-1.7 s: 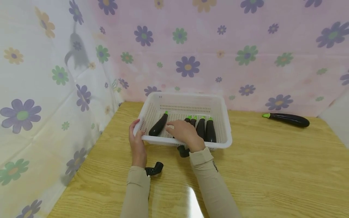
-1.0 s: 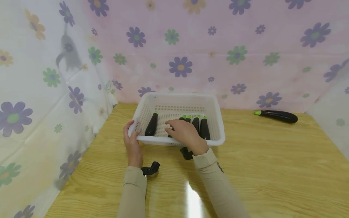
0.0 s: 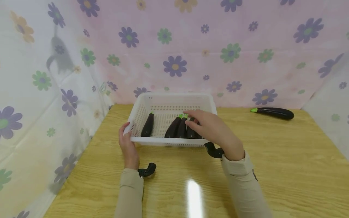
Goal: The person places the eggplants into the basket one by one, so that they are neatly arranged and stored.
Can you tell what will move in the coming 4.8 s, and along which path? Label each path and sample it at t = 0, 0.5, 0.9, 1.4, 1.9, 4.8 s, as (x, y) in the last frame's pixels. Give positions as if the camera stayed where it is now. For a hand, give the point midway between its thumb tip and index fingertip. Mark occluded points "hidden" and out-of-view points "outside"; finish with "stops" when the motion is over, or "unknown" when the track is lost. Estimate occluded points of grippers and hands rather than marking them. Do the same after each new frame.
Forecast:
right hand: (188, 119) (210, 103) (227, 99) (241, 99) (246, 104) (296, 116)

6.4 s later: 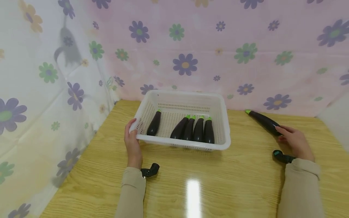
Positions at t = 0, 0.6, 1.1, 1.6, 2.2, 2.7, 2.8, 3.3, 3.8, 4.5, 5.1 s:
dark purple eggplant with green stem: (266, 122) (265, 130) (265, 129) (270, 123) (256, 106) (246, 107) (245, 107) (236, 110) (223, 113) (216, 116) (212, 116)
right hand: (284, 127) (278, 135) (273, 131) (276, 124) (259, 109) (249, 109) (248, 110) (243, 107) (225, 110) (218, 114) (212, 115)

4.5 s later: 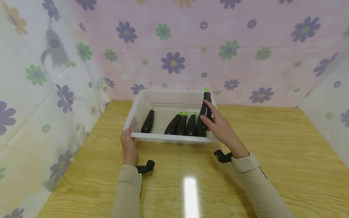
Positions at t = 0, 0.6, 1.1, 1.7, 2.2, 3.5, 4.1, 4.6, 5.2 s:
dark purple eggplant with green stem: (205, 111) (200, 111) (192, 107) (185, 106) (177, 107) (161, 119) (161, 120) (161, 121) hidden
right hand: (206, 108) (201, 110) (193, 105) (187, 101) (178, 104) (161, 120) (159, 124) (160, 124) unknown

